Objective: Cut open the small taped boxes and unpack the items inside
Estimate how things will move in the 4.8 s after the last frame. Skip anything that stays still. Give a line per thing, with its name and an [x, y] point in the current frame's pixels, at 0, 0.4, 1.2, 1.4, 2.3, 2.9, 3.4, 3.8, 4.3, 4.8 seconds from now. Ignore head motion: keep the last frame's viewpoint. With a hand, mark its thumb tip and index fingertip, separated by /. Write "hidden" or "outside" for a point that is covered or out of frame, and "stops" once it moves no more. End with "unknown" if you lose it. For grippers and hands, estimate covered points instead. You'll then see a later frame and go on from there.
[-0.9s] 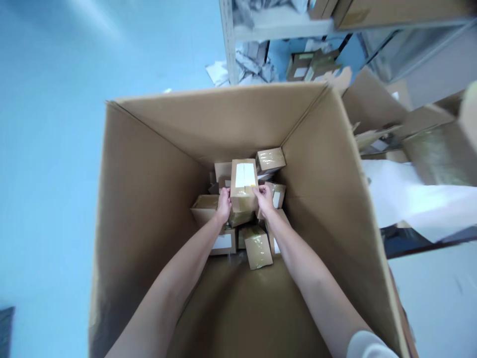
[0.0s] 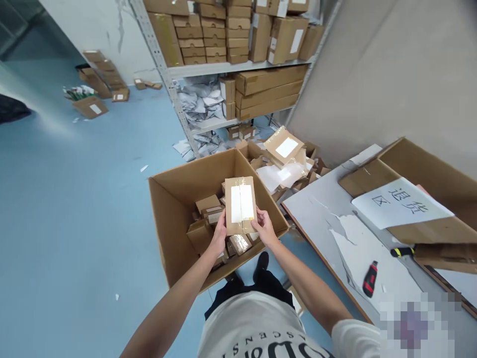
small taped cardboard box with white labels: [241, 205] [294, 211] [355, 238] [359, 238] [355, 241] [356, 242] [365, 239] [356, 240] [350, 239] [349, 239]
right hand: [252, 221]/[256, 213] [314, 234]/[314, 226] [376, 256]/[376, 257] [378, 253]/[379, 255] [376, 255]/[375, 256] [388, 274]/[364, 260] [419, 275]/[398, 261] [407, 264]/[393, 255] [381, 270]/[381, 266] unknown

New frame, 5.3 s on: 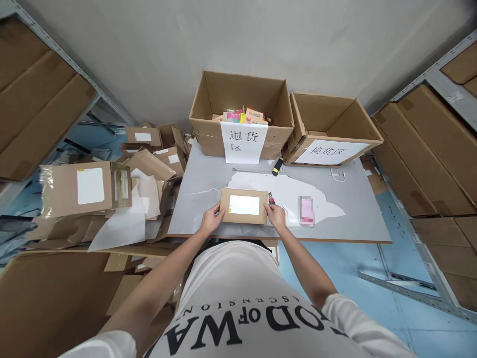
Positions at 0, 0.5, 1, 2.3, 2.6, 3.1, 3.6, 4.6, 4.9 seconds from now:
left hand: [225, 211]/[223, 202] [225, 210]/[224, 203] [224, 223]/[224, 213] [224, 204]/[223, 201] [224, 205]/[223, 202] [223, 219]/[222, 208] [223, 212]/[224, 206] [221, 210]/[221, 201] [222, 223]/[222, 213]
right hand: [265, 204]/[264, 212] [264, 206]/[263, 209] [260, 224]/[263, 209] [262, 200]/[264, 203] [266, 202]/[264, 204] [261, 221]/[263, 206] [262, 215]/[262, 204] [265, 203]/[262, 204] [260, 222]/[261, 207]

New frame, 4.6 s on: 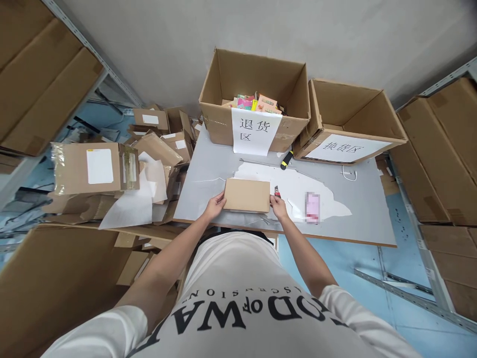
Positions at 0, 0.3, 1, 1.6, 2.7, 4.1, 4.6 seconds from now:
red and black utility knife: [278, 195] [278, 195] [278, 195] [278, 195] [275, 178] [238, 194] [299, 200]
left hand: [227, 200]/[226, 192] [227, 213]/[226, 203] [227, 204]/[225, 197] [228, 200]/[226, 195] [236, 217]/[239, 204] [230, 212]/[238, 204] [229, 210]/[238, 203]
right hand: [271, 197]/[267, 197] [264, 215]/[267, 201] [271, 204]/[271, 199] [273, 196]/[270, 199] [281, 187]/[278, 178] [251, 195]/[241, 194] [312, 201]/[298, 200]

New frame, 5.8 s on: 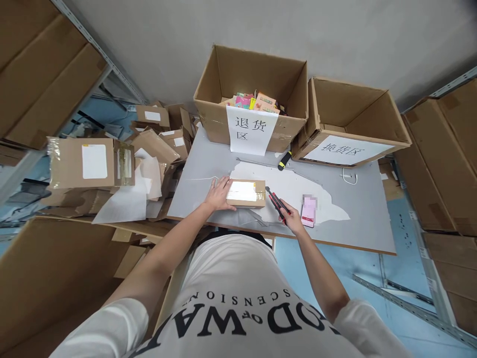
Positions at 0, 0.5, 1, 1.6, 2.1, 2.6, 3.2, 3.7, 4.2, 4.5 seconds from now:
red and black utility knife: [277, 204] [276, 205] [274, 218] [283, 220] [270, 204] [258, 209] stops
left hand: [236, 210]/[233, 180] [235, 210]/[234, 182] [235, 211]/[234, 183] [235, 211]/[234, 182] [220, 190]/[217, 178] [205, 179]/[222, 183] [205, 181]/[218, 182] [210, 200]/[227, 203] [212, 184]/[225, 190] [221, 173]/[238, 186]
right hand: [280, 208]/[280, 199] [283, 213]/[281, 205] [281, 225]/[279, 214] [292, 226]/[294, 216] [272, 212]/[277, 204] [277, 200]/[270, 199] [271, 188]/[264, 189] [258, 163]/[255, 169] [267, 179]/[264, 177] [265, 190]/[254, 191]

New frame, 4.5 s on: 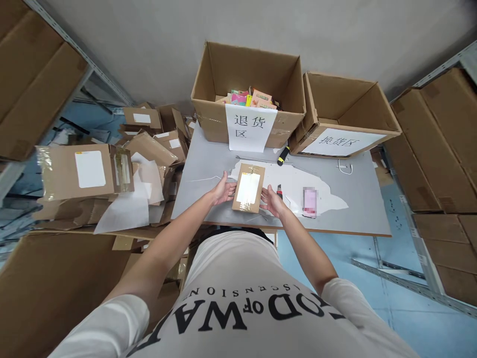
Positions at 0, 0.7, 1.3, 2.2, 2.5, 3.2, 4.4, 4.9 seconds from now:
red and black utility knife: [279, 197] [279, 197] [279, 197] [282, 196] [278, 199] [277, 198] [280, 199] [282, 213]
left hand: [225, 171]/[242, 183] [221, 198]/[242, 192] [225, 195]/[240, 195] [246, 203]/[242, 172] unknown

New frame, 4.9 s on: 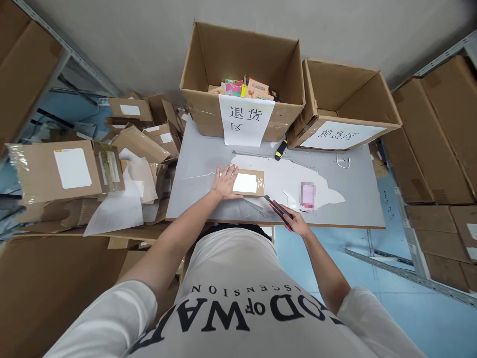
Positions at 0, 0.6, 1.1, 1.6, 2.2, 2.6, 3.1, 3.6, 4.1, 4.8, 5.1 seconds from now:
red and black utility knife: [280, 211] [283, 200] [279, 195] [277, 195] [264, 201] stops
left hand: [244, 196]/[239, 168] [241, 200]/[238, 171] [232, 198]/[233, 180] [228, 198]/[233, 182] [227, 195]/[235, 186] [230, 201]/[238, 191] [229, 202]/[238, 190] [227, 203]/[236, 190] [229, 206]/[237, 192] [225, 201]/[228, 181] [216, 200]/[218, 172]
right hand: [283, 215]/[279, 205] [282, 207]/[284, 195] [275, 202]/[280, 193] [274, 200]/[280, 192] [251, 187]/[252, 174] [251, 187]/[251, 174] [251, 185]/[251, 174] [253, 180]/[252, 175] [254, 167]/[257, 169] [256, 169]/[253, 160] [242, 193]/[241, 180]

